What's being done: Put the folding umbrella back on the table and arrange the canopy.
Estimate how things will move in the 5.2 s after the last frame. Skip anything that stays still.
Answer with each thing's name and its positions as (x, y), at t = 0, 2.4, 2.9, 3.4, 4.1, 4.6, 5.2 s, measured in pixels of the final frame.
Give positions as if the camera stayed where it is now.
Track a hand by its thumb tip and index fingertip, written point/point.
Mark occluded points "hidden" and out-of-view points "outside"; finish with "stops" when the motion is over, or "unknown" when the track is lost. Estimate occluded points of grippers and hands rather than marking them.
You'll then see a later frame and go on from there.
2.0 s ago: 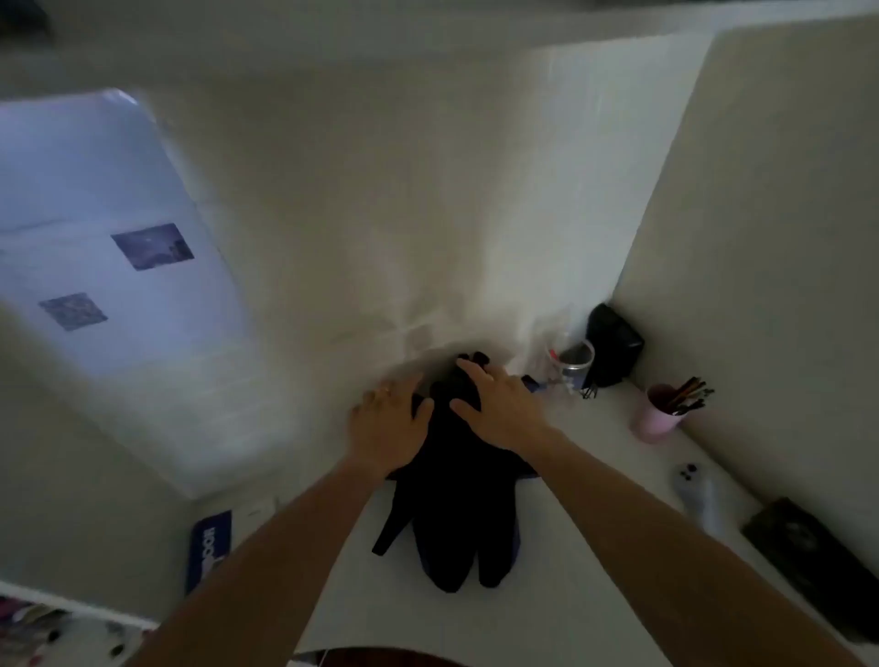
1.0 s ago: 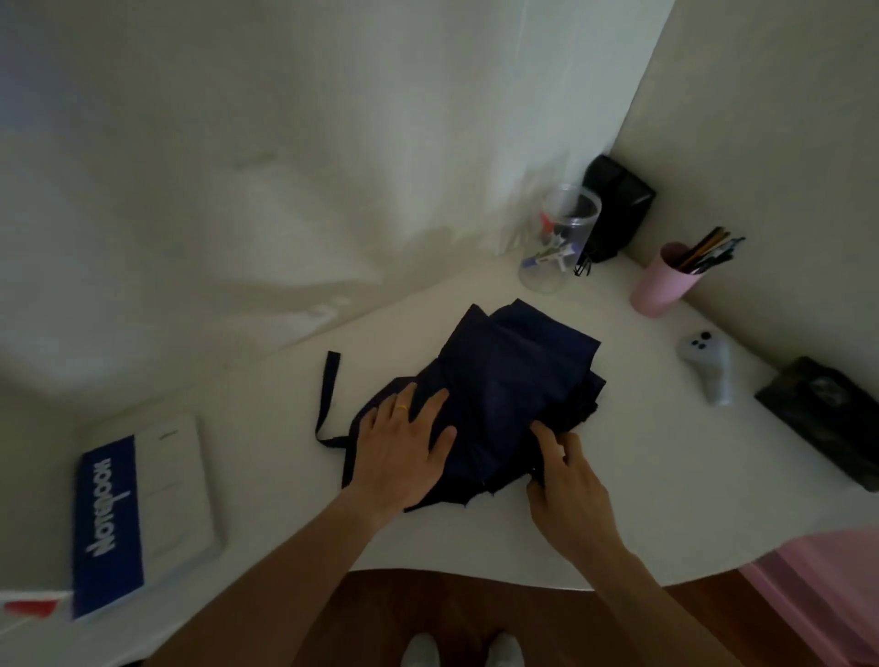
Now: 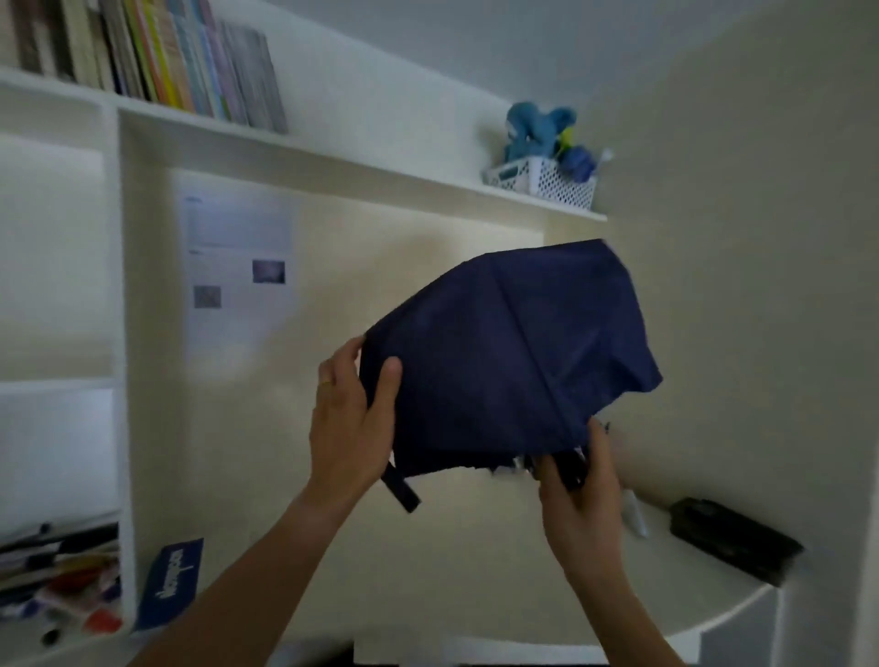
navy blue folding umbrella: (501, 358) (415, 470) (407, 488) (402, 504) (408, 514) stops
left hand: (391, 359)/(370, 338) (409, 482)/(409, 478) (419, 555)/(419, 553) (402, 570)/(394, 557) (394, 584)/(388, 553) (383, 602)/(375, 588) (381, 600)/(378, 581)

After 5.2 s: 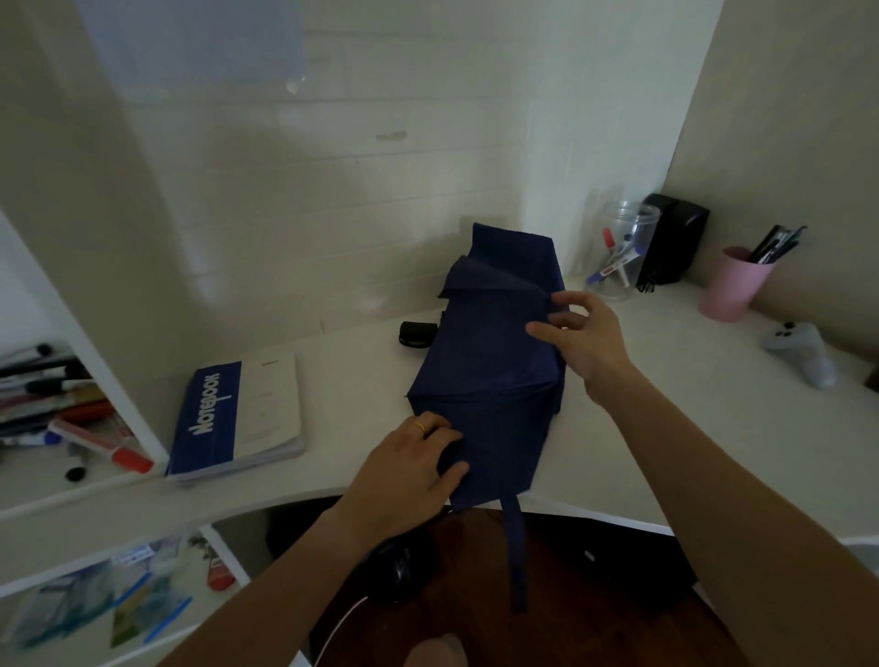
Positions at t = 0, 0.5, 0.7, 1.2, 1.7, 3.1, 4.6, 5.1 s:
navy blue folding umbrella: (492, 358) (497, 368) (500, 369) (495, 377) (493, 387) stops
left hand: (465, 459)/(458, 430) (467, 418)/(422, 371) (465, 406)/(453, 388) (457, 418)/(434, 415) (473, 454)/(432, 473) (473, 510)/(485, 446) (483, 448)/(487, 419) (476, 479)/(485, 433)
right hand: (528, 330)/(550, 304) (548, 439)/(534, 416) (537, 445)/(538, 421) (548, 461)/(545, 454) (544, 475)/(539, 445) (548, 484)/(525, 439) (552, 486)/(542, 485) (523, 465)/(510, 423)

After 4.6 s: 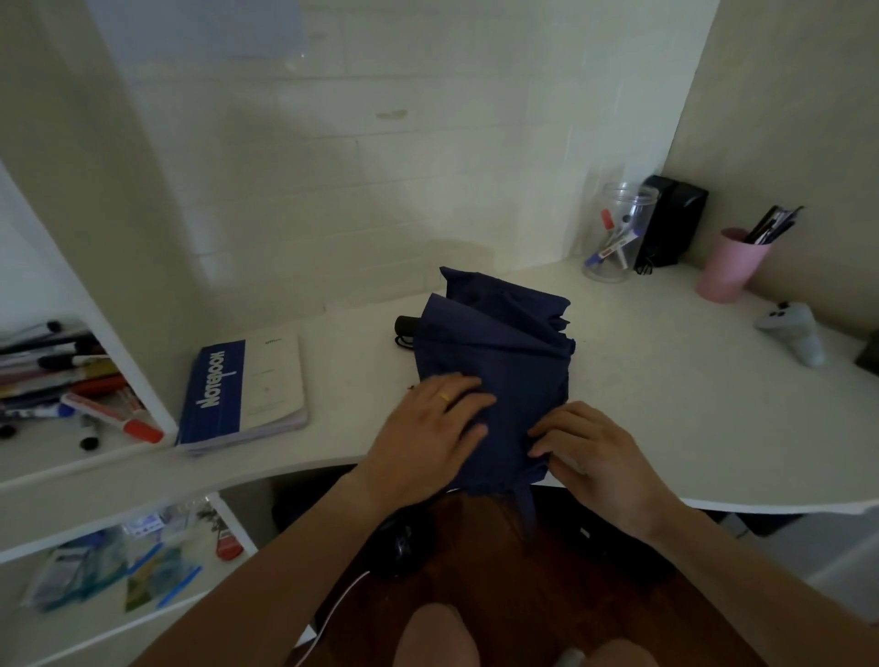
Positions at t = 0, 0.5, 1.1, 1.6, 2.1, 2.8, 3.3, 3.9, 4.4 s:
navy blue folding umbrella: (494, 369) (491, 366) (486, 356) (490, 362) (495, 373) (493, 375) (496, 366) (497, 373) (500, 387)
left hand: (479, 420)/(484, 393) (473, 451)/(482, 408) (466, 423)/(479, 387) (468, 423)/(469, 382) (450, 395)/(438, 399) (448, 438)/(449, 372) (483, 420)/(495, 392) (476, 438)/(492, 405) (468, 437)/(460, 411)
right hand: (546, 457)/(535, 456) (518, 437)/(506, 398) (504, 310)/(510, 283) (541, 384)/(535, 372) (547, 441)/(541, 437) (530, 395)/(529, 385) (505, 445)/(493, 400) (537, 300)/(538, 294) (533, 467)/(529, 459)

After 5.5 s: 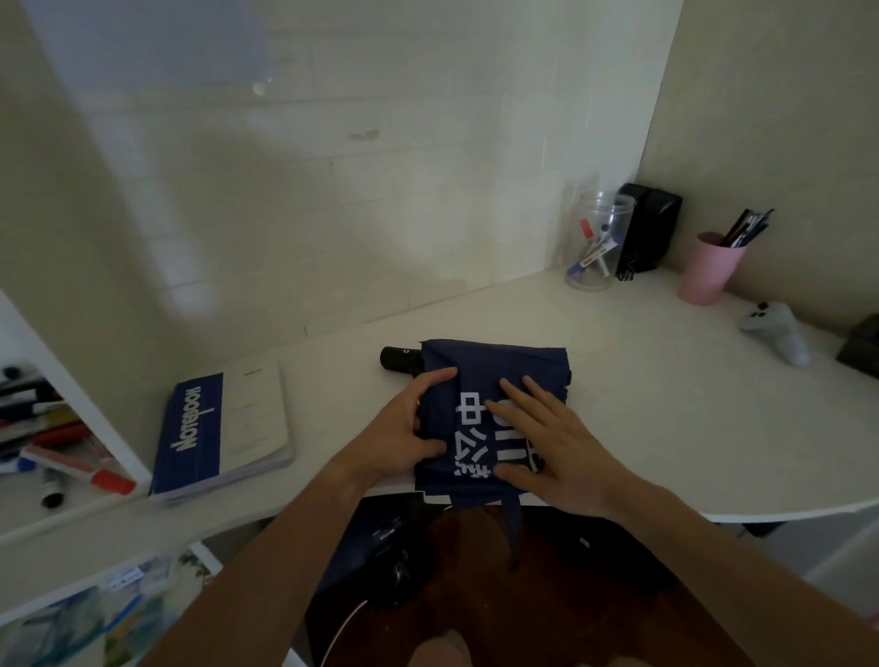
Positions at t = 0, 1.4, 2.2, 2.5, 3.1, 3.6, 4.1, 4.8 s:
left hand: (450, 449)/(456, 370) (469, 458)/(484, 423) (427, 411)/(449, 406) (441, 431)/(414, 378) (438, 442)/(447, 400) (477, 456)/(486, 416) (470, 460)/(478, 412) (477, 460)/(481, 414)
right hand: (495, 467)/(488, 399) (517, 391)/(515, 377) (543, 473)/(517, 458) (528, 494)/(512, 483) (498, 431)/(484, 400) (498, 483)/(483, 426) (522, 368)/(521, 368) (528, 340)/(531, 331)

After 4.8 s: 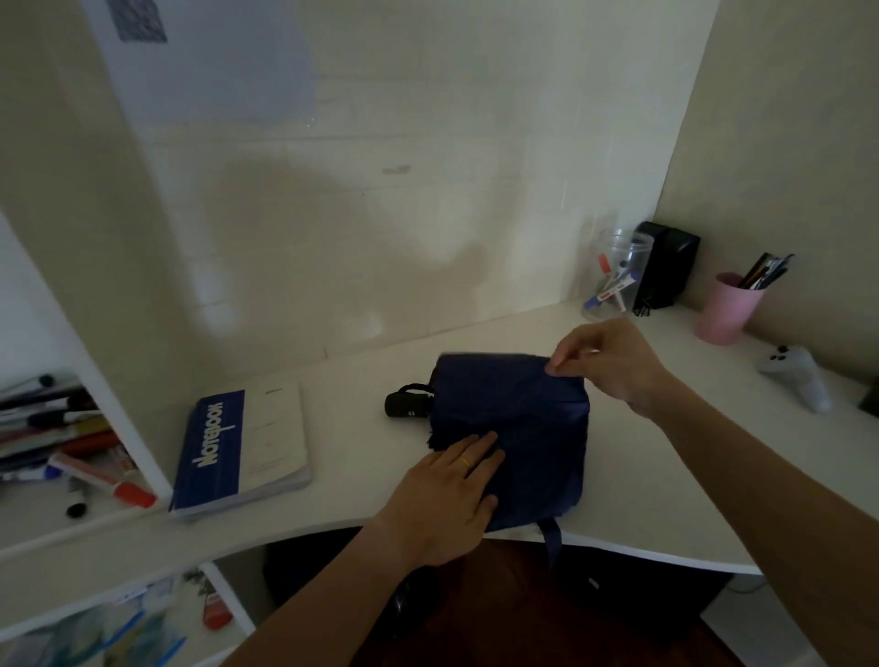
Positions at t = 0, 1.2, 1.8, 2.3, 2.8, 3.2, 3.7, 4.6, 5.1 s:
navy blue folding umbrella: (511, 429) (510, 443) (512, 446) (509, 445) (510, 445) (510, 447) (510, 452) (513, 438) (514, 436)
left hand: (494, 492)/(499, 445) (486, 477)/(489, 445) (468, 449)/(479, 425) (471, 475)/(476, 429) (460, 424)/(453, 420) (499, 498)/(508, 449) stops
right hand: (549, 374)/(553, 365) (561, 511)/(553, 485) (583, 503)/(568, 501) (550, 475)/(542, 450) (528, 509)/(514, 452) (522, 483)/(514, 433) (536, 399)/(540, 407) (550, 379)/(553, 346) (563, 386)/(576, 363)

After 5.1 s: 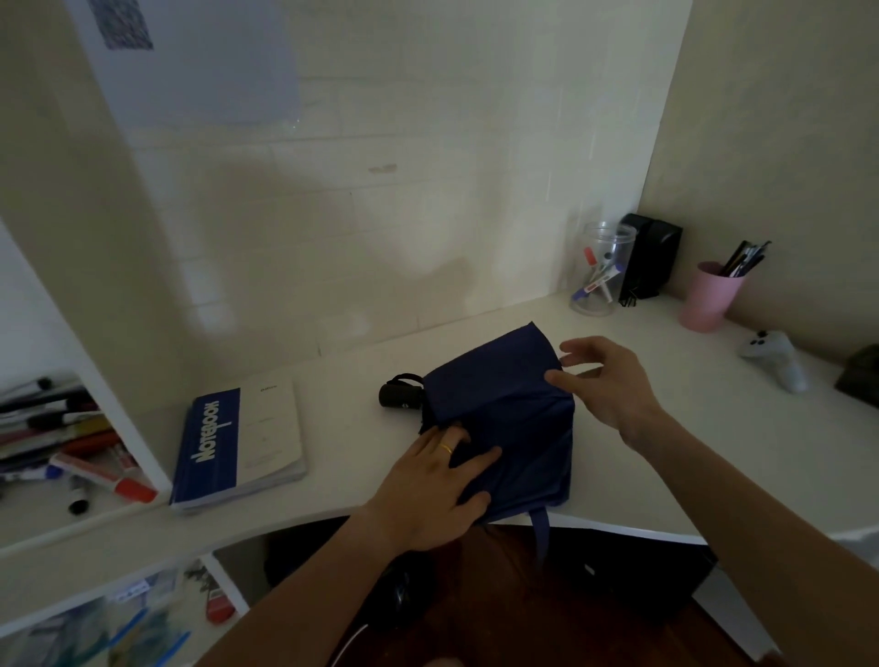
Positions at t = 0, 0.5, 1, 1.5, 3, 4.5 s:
navy blue folding umbrella: (501, 424) (498, 440) (499, 443) stops
left hand: (486, 487)/(497, 442) (488, 491)/(478, 446) (440, 410)/(423, 410) (456, 413)/(464, 425) (448, 457)/(424, 465) (494, 492)/(525, 457)
right hand: (547, 374)/(559, 352) (556, 402)/(549, 421) (559, 434)/(555, 442) (548, 436)/(549, 443) (540, 491)/(539, 426) (530, 439)/(521, 406)

